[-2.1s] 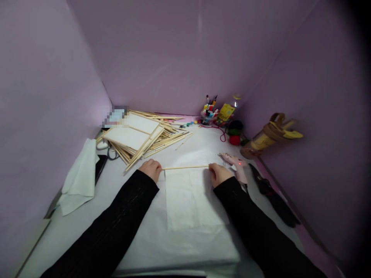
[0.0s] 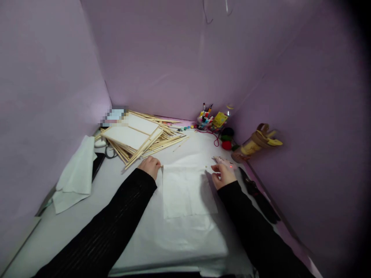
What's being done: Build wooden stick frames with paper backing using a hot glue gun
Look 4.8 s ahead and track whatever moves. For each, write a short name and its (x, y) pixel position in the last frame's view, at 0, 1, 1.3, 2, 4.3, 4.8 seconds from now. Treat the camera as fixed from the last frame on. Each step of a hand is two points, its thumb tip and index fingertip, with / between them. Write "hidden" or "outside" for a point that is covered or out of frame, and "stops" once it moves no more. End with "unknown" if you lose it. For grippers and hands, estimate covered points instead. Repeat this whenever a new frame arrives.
thin wooden stick: (184, 168) (191, 168) (193, 169) (220, 232) (182, 172) (183, 179)
white paper tissue sheet: (187, 192) (189, 193) (189, 190) (208, 218) (183, 201) (184, 206)
left hand: (158, 164)/(159, 166) (158, 166)/(157, 168) (152, 165)/(150, 167) (179, 240)/(183, 207) (158, 179)/(159, 177) (158, 179)/(157, 177)
right hand: (213, 174)/(211, 170) (234, 164)/(226, 164) (233, 172)/(231, 169) (286, 210)/(282, 212) (209, 187)/(203, 177) (210, 188)/(203, 179)

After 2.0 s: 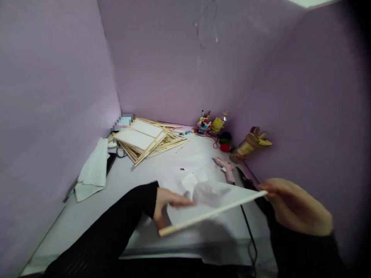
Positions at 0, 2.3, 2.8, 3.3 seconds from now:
thin wooden stick: (216, 212) (184, 170) (185, 176) (185, 177)
white paper tissue sheet: (206, 201) (185, 197) (186, 201) (185, 201)
left hand: (182, 223)/(185, 197) (163, 175)/(163, 174) stops
right hand: (266, 190)/(262, 190) (209, 184)/(203, 175) (209, 185)/(203, 177) (214, 188)/(205, 179)

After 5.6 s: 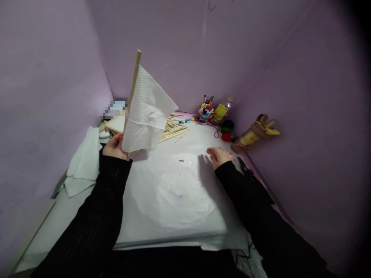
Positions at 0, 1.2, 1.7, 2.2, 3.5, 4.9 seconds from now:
thin wooden stick: (131, 97) (145, 104) (147, 107) hidden (154, 107) (193, 146)
white paper tissue sheet: (148, 112) (153, 121) (153, 123) hidden (158, 125) (187, 158)
left hand: (127, 137)/(124, 135) (133, 136)/(132, 137) (136, 138)/(134, 138) unknown
right hand: (211, 158)/(208, 155) (202, 163)/(199, 153) (204, 171)/(199, 160) (212, 162)/(214, 162) (199, 160)/(198, 160) (280, 236)/(282, 242)

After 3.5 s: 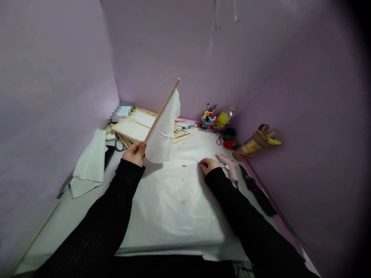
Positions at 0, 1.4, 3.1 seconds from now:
thin wooden stick: (161, 112) (197, 151) (182, 161)
white paper tissue sheet: (164, 130) (192, 163) (183, 185)
left hand: (145, 143)/(144, 143) (163, 156)/(164, 154) (175, 180)/(177, 171)
right hand: (202, 166)/(200, 165) (284, 247)/(286, 253) (189, 177)/(187, 168)

